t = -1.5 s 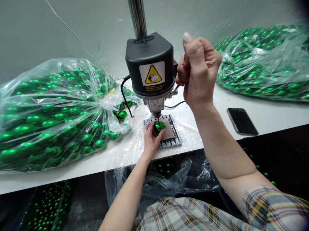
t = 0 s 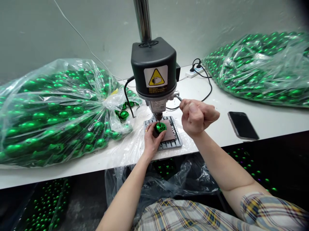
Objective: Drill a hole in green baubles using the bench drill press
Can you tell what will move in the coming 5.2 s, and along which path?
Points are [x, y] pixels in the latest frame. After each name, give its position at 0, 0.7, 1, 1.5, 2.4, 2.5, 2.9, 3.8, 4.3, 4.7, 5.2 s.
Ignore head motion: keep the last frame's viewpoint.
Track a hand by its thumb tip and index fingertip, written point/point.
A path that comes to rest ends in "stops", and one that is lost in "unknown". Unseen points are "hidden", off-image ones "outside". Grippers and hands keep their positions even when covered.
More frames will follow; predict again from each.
drill press feed lever with red knob: [185, 105] [186, 78] [185, 77] [186, 76] [189, 77] [189, 77] [188, 78] [188, 95] [186, 102] [184, 103] [186, 73]
shiny green bauble: [160, 128] [156, 191] hidden hidden hidden hidden hidden hidden hidden hidden hidden
shiny green bauble: hidden [119, 115] [121, 111] [138, 125] [159, 127] [158, 127] [160, 126] [160, 127] [160, 128] [160, 128] [154, 141]
left hand: [164, 130]/[159, 122] [127, 120]/[129, 117] [128, 113]/[127, 109] [137, 123]/[139, 122] [162, 131]/[157, 122] [162, 132]/[156, 122] [165, 131]/[159, 121] [165, 132]/[159, 121] [165, 132]/[159, 122] [165, 132]/[159, 122] [164, 146]/[158, 136]
right hand: [189, 102]/[195, 118] [186, 42]/[192, 74] [186, 40]/[192, 74] [190, 35]/[195, 72] [204, 26]/[195, 68] [206, 26]/[195, 68] [192, 30]/[196, 70] [196, 75]/[195, 104] [190, 100]/[197, 117] [185, 109]/[195, 122] [188, 38]/[191, 72]

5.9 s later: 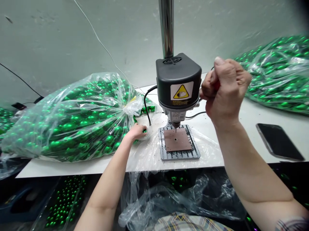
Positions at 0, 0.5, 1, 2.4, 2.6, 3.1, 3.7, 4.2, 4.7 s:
drill press feed lever with red knob: [211, 87] [212, 88] [215, 86] [216, 88] [217, 90] [212, 109] [208, 116] [217, 91] [214, 89]
shiny green bauble: [144, 130] [146, 126] [159, 136] [177, 136] [177, 136] [177, 136] [177, 137] [175, 138] hidden
left hand: [145, 134]/[145, 132] [141, 121]/[147, 120] [155, 129]/[161, 130] [182, 139]/[175, 131] [182, 139]/[174, 131] [183, 140]/[174, 131] [182, 139]/[174, 131] [180, 141]/[172, 135] [143, 127]/[145, 124]
right hand: [215, 59]/[218, 86] [217, 55]/[218, 84] [230, 46]/[220, 82] [245, 45]/[220, 80] [239, 49]/[221, 86] [222, 98]/[223, 120] [210, 122]/[219, 134] [223, 62]/[218, 96] [218, 62]/[218, 88]

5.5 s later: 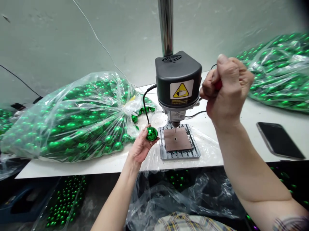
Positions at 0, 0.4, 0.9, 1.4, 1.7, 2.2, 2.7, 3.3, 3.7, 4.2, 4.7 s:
drill press feed lever with red knob: [215, 87] [217, 86] [216, 86] [217, 86] [218, 97] [210, 111] [209, 111] [213, 89] [213, 89] [212, 88] [216, 88]
shiny green bauble: [152, 133] [168, 134] [176, 132] [182, 135] [181, 136] [181, 135] [180, 135] [180, 169] [173, 190] hidden hidden
shiny green bauble: hidden hidden hidden hidden hidden hidden hidden hidden [143, 116] [137, 120] [167, 136]
left hand: [148, 128]/[150, 126] [160, 129]/[160, 129] [174, 136]/[166, 129] [182, 140]/[175, 129] [182, 140]/[174, 130] [183, 141]/[175, 130] [183, 141]/[174, 130] [186, 174]/[181, 161] [145, 118]/[146, 115] [135, 117]/[134, 115] [173, 139]/[163, 130]
right hand: [219, 56]/[219, 85] [228, 49]/[219, 83] [228, 48]/[218, 81] [252, 39]/[221, 80] [226, 64]/[223, 96] [218, 107]/[224, 126] [219, 110]/[221, 127] [218, 52]/[217, 86] [217, 56]/[218, 87] [221, 54]/[218, 87] [227, 49]/[220, 85]

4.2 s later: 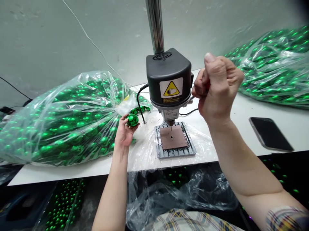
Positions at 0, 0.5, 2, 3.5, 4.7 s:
drill press feed lever with red knob: [203, 85] [207, 86] [206, 99] [202, 113] [206, 88]
shiny green bauble: [132, 120] [163, 135] [172, 134] [172, 134] hidden
left hand: [130, 117]/[129, 114] [169, 138]/[159, 129] [176, 139]/[170, 129] [175, 138]/[169, 129] [130, 119]/[125, 114]
right hand: [209, 50]/[209, 85] [215, 46]/[211, 83] [214, 75]/[212, 105] [205, 114]/[211, 129] [211, 56]/[211, 88]

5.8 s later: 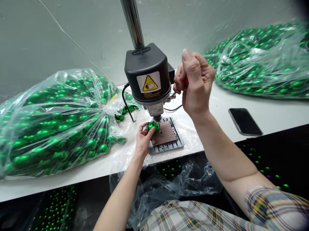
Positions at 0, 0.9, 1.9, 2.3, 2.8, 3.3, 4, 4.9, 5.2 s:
drill press feed lever with red knob: [184, 83] [185, 90] [182, 107] [182, 109] [181, 88] [182, 88] [182, 88] [185, 89] [183, 96]
shiny green bauble: [153, 127] [161, 131] [161, 130] [161, 131] [167, 164] hidden hidden hidden hidden
shiny green bauble: hidden hidden hidden hidden hidden hidden [141, 130] [161, 131] [161, 130]
left hand: [155, 127]/[149, 123] [165, 134]/[158, 128] [165, 135]/[159, 128] [165, 135]/[158, 127] [172, 167]/[165, 155] [126, 118]/[126, 115] [140, 130]/[136, 126] [165, 135]/[158, 126] [165, 135]/[158, 126]
right hand: [188, 45]/[186, 79] [185, 59]/[189, 88] [183, 110]/[195, 122] [183, 114]/[194, 125] [181, 58]/[188, 86] [180, 60]/[187, 88] [184, 59]/[188, 86] [184, 60]/[190, 88] [186, 74]/[192, 100]

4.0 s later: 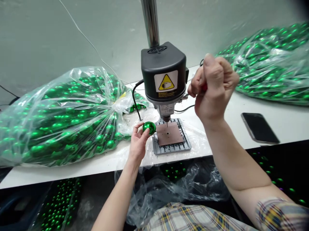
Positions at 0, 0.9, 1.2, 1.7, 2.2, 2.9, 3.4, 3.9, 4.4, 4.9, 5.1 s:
drill press feed lever with red knob: [201, 88] [203, 89] [200, 96] [196, 105] [201, 98] [200, 82] [200, 80] [200, 81] [202, 81] [202, 82] [200, 95]
shiny green bauble: [149, 128] [168, 131] [168, 130] [168, 130] [169, 130] hidden hidden hidden hidden hidden hidden
shiny green bauble: hidden hidden hidden hidden hidden hidden hidden [156, 131] [167, 130] stops
left hand: [148, 128]/[144, 124] [172, 135]/[166, 126] [172, 135]/[166, 126] [172, 136]/[166, 126] [172, 135]/[166, 126] [134, 117]/[136, 113] unknown
right hand: [207, 57]/[207, 86] [208, 58]/[208, 88] [208, 72]/[210, 101] [201, 103]/[210, 120] [208, 84]/[208, 109] [203, 47]/[207, 80] [201, 50]/[205, 80] [207, 45]/[207, 78] [208, 45]/[204, 77] [210, 48]/[208, 81] [207, 73]/[209, 102]

